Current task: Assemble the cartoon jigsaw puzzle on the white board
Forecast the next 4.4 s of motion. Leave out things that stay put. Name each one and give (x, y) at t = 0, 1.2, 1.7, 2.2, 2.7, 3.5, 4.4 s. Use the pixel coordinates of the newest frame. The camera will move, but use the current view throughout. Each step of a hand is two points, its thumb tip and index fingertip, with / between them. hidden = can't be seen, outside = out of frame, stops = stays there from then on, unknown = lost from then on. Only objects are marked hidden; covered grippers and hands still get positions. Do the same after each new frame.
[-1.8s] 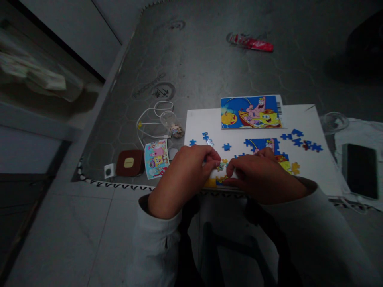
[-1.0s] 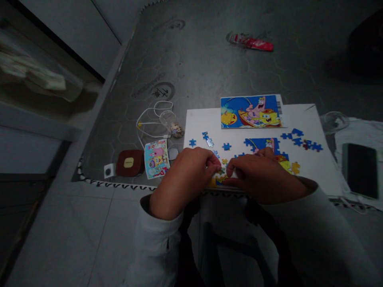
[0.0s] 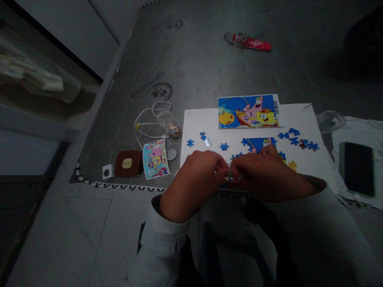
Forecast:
yellow and blue-green patterned puzzle piece: (227, 176) (224, 171) (217, 166) (217, 172) (217, 171) (221, 173) (223, 174)
left hand: (223, 169)/(225, 172) (219, 166)/(220, 169) (212, 163)/(218, 162) (214, 166)/(215, 169) (213, 167)/(214, 169) (215, 169)/(218, 172) (216, 168)/(218, 172)

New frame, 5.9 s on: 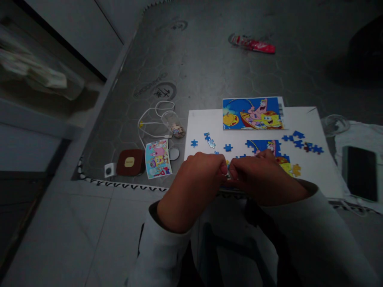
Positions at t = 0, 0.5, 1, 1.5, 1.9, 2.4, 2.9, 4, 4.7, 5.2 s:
yellow and blue-green patterned puzzle piece: (227, 175) (205, 158) (196, 163) hidden hidden hidden hidden hidden hidden hidden
yellow puzzle piece: (296, 170) (296, 170) (297, 172) (297, 173) (296, 169) (304, 170) (266, 160) (223, 174) (220, 174) (219, 173)
left hand: (220, 171)/(221, 175) (201, 159)/(204, 158) (193, 160)/(194, 158) (203, 158)/(200, 156) (221, 157)/(217, 156) (229, 158)/(224, 156) (217, 164)/(217, 162) (214, 167)/(217, 171) (215, 170)/(214, 170) (203, 163)/(202, 162)
right hand: (230, 180)/(240, 181) (230, 181)/(235, 179) (244, 176)/(255, 174) (301, 179)/(303, 168) (298, 173)/(297, 161) (298, 170)/(311, 170) (273, 156)/(266, 155) (228, 181)/(234, 182) (228, 182)/(232, 181) (229, 180)/(231, 178)

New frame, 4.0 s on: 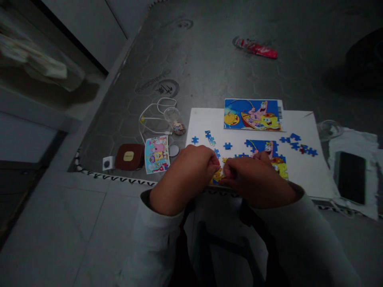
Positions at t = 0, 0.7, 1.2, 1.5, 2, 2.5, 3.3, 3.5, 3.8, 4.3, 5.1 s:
yellow and blue-green patterned puzzle piece: hidden hidden hidden hidden (195, 160) (195, 161) (220, 161) (219, 162) stops
left hand: (213, 163)/(216, 168) (214, 167)/(213, 167) (203, 159)/(202, 159) (200, 160)/(198, 159) (186, 161)/(187, 158) (193, 162)/(194, 159) (217, 159)/(219, 160) (217, 159)/(218, 161) (216, 159)/(217, 161) (217, 160)/(218, 160) (210, 155)/(206, 151)

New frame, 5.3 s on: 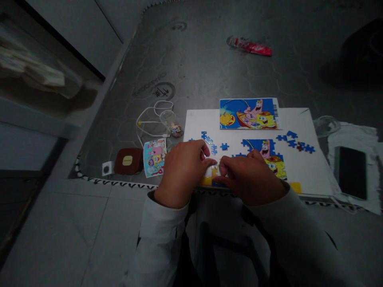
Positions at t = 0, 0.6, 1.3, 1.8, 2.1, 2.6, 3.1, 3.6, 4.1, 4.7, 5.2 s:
left hand: (212, 162)/(206, 157) (215, 166)/(212, 160) (204, 159)/(202, 158) (209, 163)/(206, 157) (209, 162)/(207, 157) (209, 164)/(208, 159) (208, 162)/(206, 160) (188, 152)/(186, 152) (186, 176)/(186, 165) (186, 173)/(189, 167) (183, 172)/(187, 166)
right hand: (218, 178)/(225, 175) (224, 171)/(231, 168) (221, 172)/(229, 171) (227, 167)/(228, 157) (219, 173)/(223, 166) (220, 174)/(218, 168) (220, 175)/(215, 171) (220, 175)/(215, 167) (223, 169)/(225, 164) (229, 166)/(229, 162) (229, 164)/(230, 162)

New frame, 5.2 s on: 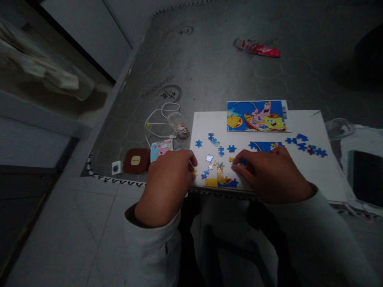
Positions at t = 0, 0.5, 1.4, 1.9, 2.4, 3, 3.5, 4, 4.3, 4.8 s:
yellow puzzle piece with dark markings: (194, 172) (196, 171) (224, 169) (226, 170) (226, 170) (227, 172) (229, 163) (229, 162) (229, 162) (232, 162)
left hand: (190, 173)/(194, 167) (192, 172)/(195, 168) (218, 166)/(222, 168) (219, 161)/(227, 157) (224, 167)/(220, 172) (217, 174)/(213, 175) (225, 169)/(222, 170) (224, 157)/(223, 161) (226, 161)/(225, 166) (226, 164)/(225, 166)
right hand: (237, 166)/(237, 164) (235, 168)/(235, 165) (229, 168)/(229, 171) (229, 170)/(231, 174) (231, 166)/(232, 170) (230, 169)/(233, 174) (237, 160)/(235, 163) (233, 164)/(231, 165) (232, 163)/(232, 166) (238, 164)/(237, 165)

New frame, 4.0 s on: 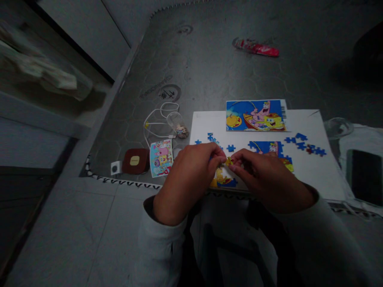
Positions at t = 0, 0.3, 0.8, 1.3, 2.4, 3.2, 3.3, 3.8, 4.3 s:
yellow puzzle piece with dark markings: (228, 162) (229, 162) (231, 162) (233, 168) (231, 168) (230, 172) (230, 172) (231, 172) (234, 163)
left hand: (223, 157)/(222, 161) (225, 161)/(224, 166) (226, 164)/(225, 166) (228, 172)/(224, 174) (223, 180)/(218, 175) (222, 180)/(219, 175) (223, 180)/(218, 175) (222, 180)/(218, 174) (232, 171)/(225, 172)
right hand: (232, 164)/(230, 165) (232, 163)/(232, 166) (237, 164)/(236, 165) (237, 165)/(237, 167) (238, 167)/(234, 165) (235, 169)/(233, 172) (236, 169)/(234, 173) (236, 166)/(233, 173) (242, 159)/(238, 156)

